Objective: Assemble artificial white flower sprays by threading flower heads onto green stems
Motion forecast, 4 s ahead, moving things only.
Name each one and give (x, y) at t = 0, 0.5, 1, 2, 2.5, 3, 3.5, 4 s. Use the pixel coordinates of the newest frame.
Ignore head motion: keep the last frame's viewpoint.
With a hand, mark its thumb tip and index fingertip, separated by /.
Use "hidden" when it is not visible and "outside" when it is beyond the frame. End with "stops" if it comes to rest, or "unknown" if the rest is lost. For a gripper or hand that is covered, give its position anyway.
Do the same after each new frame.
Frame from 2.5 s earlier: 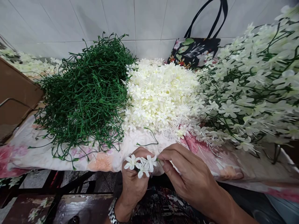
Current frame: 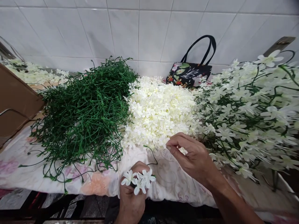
white flower spray: (139, 180) (140, 187) (140, 191) (149, 207) (155, 218) (142, 194) (145, 207) (148, 200)
white flower head: (167, 146) (158, 177) (159, 180) (161, 180) (163, 184) (171, 195) (168, 202) (164, 194)
left hand: (151, 176)/(153, 178) (156, 186)/(155, 181) (154, 187)/(155, 184) (155, 199)/(166, 190) (160, 203)/(170, 195) (158, 190)/(157, 194) (161, 200)/(165, 202) (158, 193)/(164, 195)
right hand: (172, 145)/(169, 151) (166, 178)/(163, 185) (167, 181)/(162, 182) (167, 178)/(164, 175) (166, 180)/(165, 184) (171, 190)/(174, 195) (172, 197)/(174, 206) (170, 190)/(170, 198)

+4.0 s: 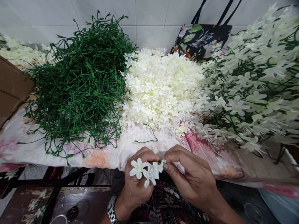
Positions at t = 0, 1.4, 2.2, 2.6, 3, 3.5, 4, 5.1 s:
white flower spray: (146, 171) (139, 153) (138, 160) (136, 177) (142, 179) (147, 164) hidden (150, 156)
white flower head: (161, 166) (151, 151) (153, 161) (154, 168) (159, 166) (159, 156) hidden (162, 154)
left hand: (156, 165)/(161, 167) (150, 151)/(148, 157) (155, 162)/(145, 156) (151, 166)/(155, 165) (153, 166)/(159, 164) (157, 155)/(160, 159) unknown
right hand: (168, 162)/(167, 169) (160, 150)/(155, 155) (167, 162)/(163, 157) (165, 166)/(162, 173) (170, 163)/(169, 172) (172, 156)/(170, 164) (189, 158)/(186, 155) (174, 155)/(173, 163)

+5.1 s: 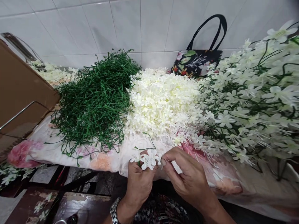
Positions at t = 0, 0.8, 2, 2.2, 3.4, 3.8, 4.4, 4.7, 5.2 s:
white flower spray: (147, 160) (146, 163) (148, 159) (149, 160) outside outside hidden hidden hidden
left hand: (158, 159)/(158, 161) (153, 164)/(157, 166) (157, 162)/(156, 169) (158, 163)/(156, 170) unknown

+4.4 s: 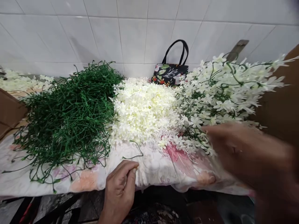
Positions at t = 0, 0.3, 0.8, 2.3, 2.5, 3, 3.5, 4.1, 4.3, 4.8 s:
branched green stem: (139, 151) (139, 151) (139, 151) (139, 151) (139, 151) (139, 151) (139, 151) (141, 156) (139, 153) (111, 166)
white flower head: hidden hidden hidden (159, 157) (158, 160) (159, 172) (157, 176) (163, 163) stops
left hand: (132, 169)/(139, 168) (129, 158)/(135, 162) (121, 166)/(133, 166) (152, 155)/(156, 164) (152, 162)/(159, 168) (153, 172)/(158, 171) (151, 172)/(156, 176) (140, 153)/(140, 157) (135, 155)/(139, 159) (109, 177)/(115, 177)

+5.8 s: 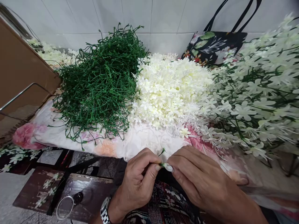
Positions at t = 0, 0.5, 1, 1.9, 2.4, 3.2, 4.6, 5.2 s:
branched green stem: (160, 159) (159, 152) (159, 148) (162, 156) (159, 147) (166, 160) (174, 137) (197, 132)
white flower head: (168, 167) (165, 159) (163, 156) (162, 159) (160, 156) (154, 163) (158, 141) hidden
yellowish white flower head: (185, 132) (185, 132) (185, 132) (185, 132) (185, 132) (185, 132) (185, 132) (193, 133)
left hand: (157, 163)/(162, 169) (158, 157)/(162, 166) (157, 154)/(160, 164) (158, 156)/(159, 163) (156, 153)/(158, 162) (150, 162)/(149, 160) (172, 140)/(169, 143) (178, 135)/(189, 137)
right hand: (174, 167)/(170, 175) (170, 159)/(167, 165) (165, 157)/(163, 161) (169, 159)/(164, 164) (165, 155)/(161, 161) (169, 158)/(165, 157) (190, 149)/(184, 152) (210, 153)/(207, 154)

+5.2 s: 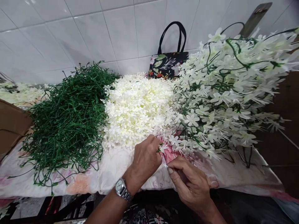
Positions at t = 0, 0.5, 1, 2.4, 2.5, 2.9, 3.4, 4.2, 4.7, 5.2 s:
branched green stem: (158, 149) (156, 151) (154, 149) (105, 135) (101, 136) (114, 160) (124, 181) (118, 176) (119, 175) (130, 185)
white flower head: hidden hidden hidden hidden hidden (112, 168) (128, 190) (111, 182) (111, 186) (119, 203)
white flower head: hidden hidden hidden (108, 133) (105, 134) (115, 147) (131, 169) (128, 176) (133, 174) (131, 192)
yellowish white flower head: (162, 147) (161, 148) (158, 150) (138, 163) stops
left hand: (149, 153)/(159, 152) (146, 152)/(157, 153) (147, 152)/(158, 153) (105, 138)/(106, 140) (104, 138)/(103, 142) (114, 160)/(117, 162) (123, 180)/(131, 177) (126, 174)/(127, 180) (124, 176)/(135, 171) (125, 189)/(139, 181)

